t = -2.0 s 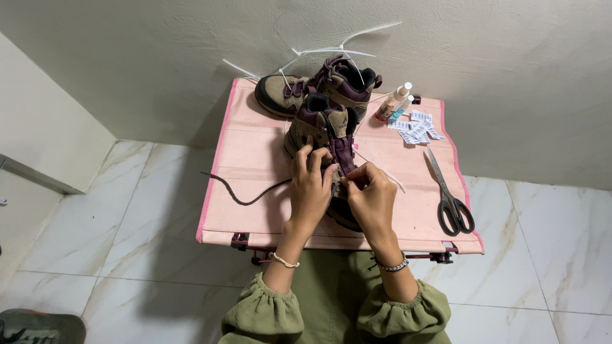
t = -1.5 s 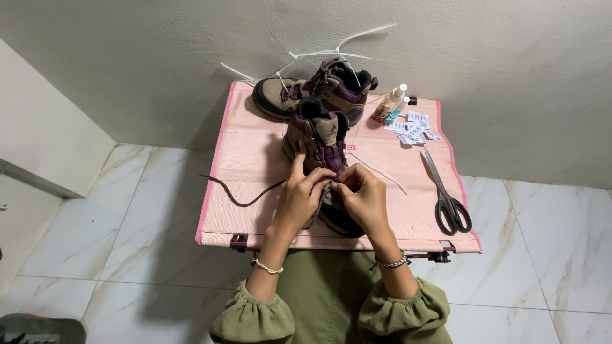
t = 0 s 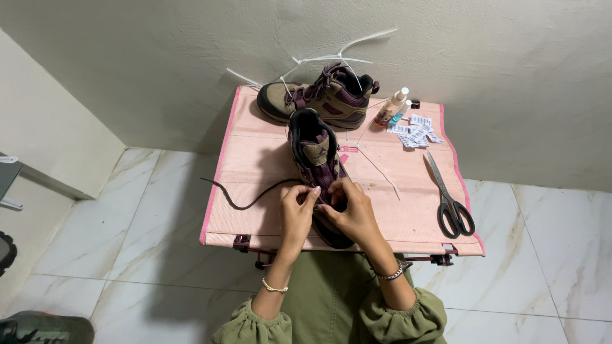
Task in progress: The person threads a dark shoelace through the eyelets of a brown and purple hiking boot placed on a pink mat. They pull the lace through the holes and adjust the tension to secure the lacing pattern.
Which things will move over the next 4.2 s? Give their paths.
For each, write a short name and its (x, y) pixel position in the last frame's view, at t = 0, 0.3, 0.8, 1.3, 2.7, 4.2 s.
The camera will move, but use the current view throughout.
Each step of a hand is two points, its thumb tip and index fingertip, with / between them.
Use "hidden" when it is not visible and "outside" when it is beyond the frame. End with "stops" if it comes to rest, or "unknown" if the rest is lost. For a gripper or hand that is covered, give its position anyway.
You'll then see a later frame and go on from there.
dark shoelace: (318, 194) (312, 195) (299, 194) (318, 201) (305, 193) (312, 199)
left hand: (318, 189)/(313, 193) (307, 187)/(306, 192) (270, 177)/(275, 181) (319, 201)/(310, 199) (286, 187)/(293, 185) (302, 197)/(300, 202)
right hand: (322, 208)/(329, 192) (325, 209)/(329, 193) (328, 197)/(328, 195) (338, 186)/(330, 194) (347, 176)/(328, 193) (352, 202)/(343, 193)

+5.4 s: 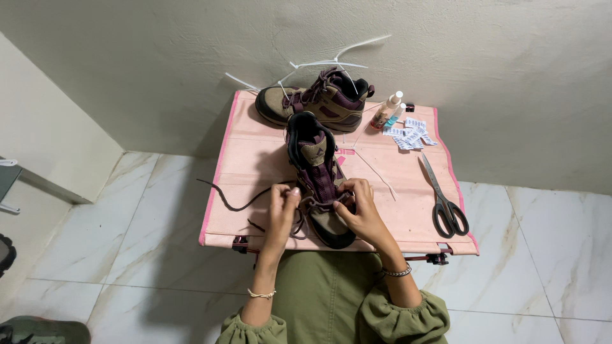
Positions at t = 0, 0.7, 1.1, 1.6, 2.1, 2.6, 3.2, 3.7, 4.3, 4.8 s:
dark shoelace: (302, 201) (309, 200) (311, 199) (314, 193) (309, 194) (309, 196) (304, 194) (302, 192) (310, 193) (303, 190)
left hand: (296, 189)/(292, 195) (313, 194)/(309, 199) (312, 193)/(307, 198) (313, 186)/(308, 197) (306, 185)/(309, 194) (309, 181)/(306, 194) (299, 182)/(304, 195) (295, 181)/(300, 189) (308, 186)/(308, 197) (289, 183)/(295, 192)
right hand: (334, 205)/(339, 191) (332, 199)/(335, 198) (334, 199)/(334, 195) (332, 195)/(333, 189) (326, 201)/(332, 196) (322, 204)/(326, 198) (324, 204)/(327, 191) (328, 198)/(329, 191) (330, 197)/(334, 191) (330, 196)/(335, 191)

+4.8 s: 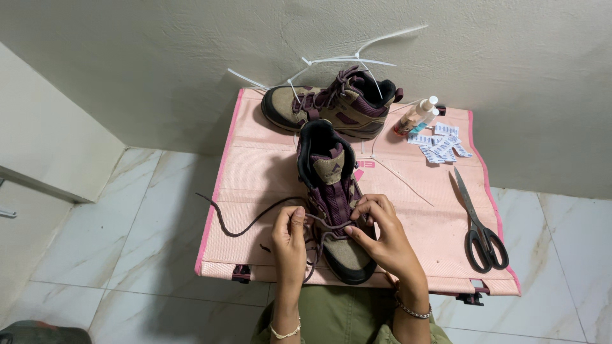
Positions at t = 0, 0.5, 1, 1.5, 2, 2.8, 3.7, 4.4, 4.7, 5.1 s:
dark shoelace: (316, 219) (323, 224) (318, 220) (316, 216) (317, 217) (315, 233) (324, 232) (379, 227) (365, 225) (364, 225)
left hand: (298, 211)/(306, 220) (323, 217)/(320, 223) (313, 216)/(312, 217) (307, 210)/(305, 214) (309, 229)/(324, 251) (302, 234)/(315, 244) (325, 233)/(337, 241) (350, 237)/(354, 227) (346, 220)/(336, 191) (348, 221)/(332, 189)
right hand: (347, 227)/(353, 221) (339, 236)/(353, 228) (345, 233)/(354, 222) (335, 241)/(333, 233) (340, 227)/(340, 228) (363, 250)/(345, 250) (371, 265)/(344, 265) (381, 219)/(376, 209) (366, 225)/(366, 228) (365, 228)/(370, 233)

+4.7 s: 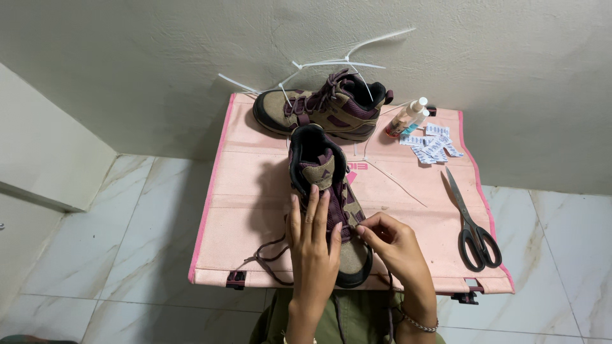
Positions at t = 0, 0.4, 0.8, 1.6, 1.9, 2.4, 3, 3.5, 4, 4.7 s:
dark shoelace: (359, 228) (357, 228) (353, 224) (347, 219) (347, 214) (348, 209) (367, 238) (346, 209) (353, 207) (355, 209)
left hand: (338, 224)/(328, 194) (341, 224)/(324, 193) (340, 230)/(347, 216) (339, 225)/(334, 204) (339, 225)/(332, 203) (338, 227)/(329, 203) (341, 228)/(333, 209) (325, 222)/(314, 196) (326, 223)/(320, 195) (328, 223)/(322, 195)
right hand: (359, 228)/(360, 231) (359, 230)/(363, 235) (356, 229)/(362, 236) (347, 218)/(352, 223) (346, 212)/(348, 210) (347, 210)/(347, 214) (384, 187)/(382, 193) (345, 207)/(346, 206) (366, 200)/(365, 205) (368, 206)/(370, 206)

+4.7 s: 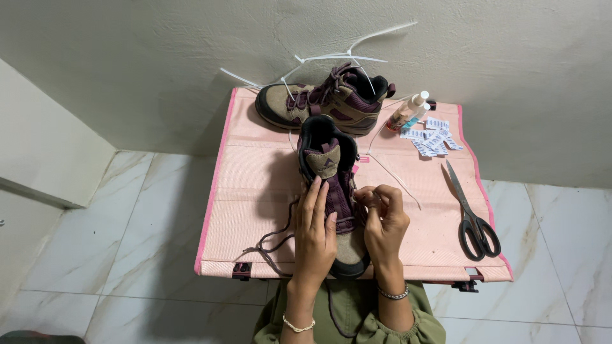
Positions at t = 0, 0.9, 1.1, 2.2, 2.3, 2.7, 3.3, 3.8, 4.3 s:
left hand: (332, 212)/(327, 184) (316, 226)/(331, 184) (321, 221)/(328, 182) (320, 210)/(322, 187) (321, 210)/(324, 186) (320, 210)/(324, 192) (330, 203)/(306, 180) (325, 206)/(305, 184) (327, 209)/(309, 190)
right hand: (371, 196)/(373, 195) (343, 203)/(354, 201) (356, 198)/(358, 209) (350, 201)/(352, 206) (363, 198)/(361, 201) (354, 208)/(358, 205) (375, 193)/(369, 206) (366, 198)/(360, 209) (347, 212)/(354, 203)

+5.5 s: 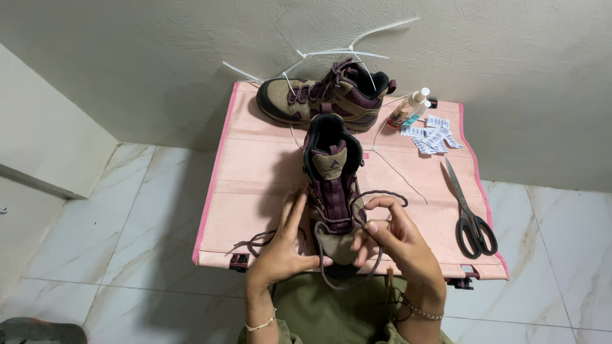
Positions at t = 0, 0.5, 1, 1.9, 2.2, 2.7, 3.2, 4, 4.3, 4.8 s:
dark shoelace: (360, 221) (354, 202) (357, 199) (363, 202) (354, 205) (354, 202) (357, 198) (365, 198) (355, 200) (362, 198)
left hand: (331, 263)/(302, 193) (333, 218)/(305, 191) (352, 235)/(306, 197) (351, 232)/(311, 189) (348, 234)/(309, 189) (348, 231)/(308, 184) (350, 235)/(308, 188) (349, 235)/(306, 197) (335, 227)/(305, 198) (319, 205)/(311, 221)
right hand: (369, 226)/(366, 211) (350, 200)/(357, 207) (360, 200)/(359, 198) (376, 190)/(380, 194) (350, 204)/(352, 204) (352, 202)/(353, 200) (355, 199)/(354, 198) (375, 189)/(372, 196) (351, 201)/(355, 206) (369, 190)/(365, 193)

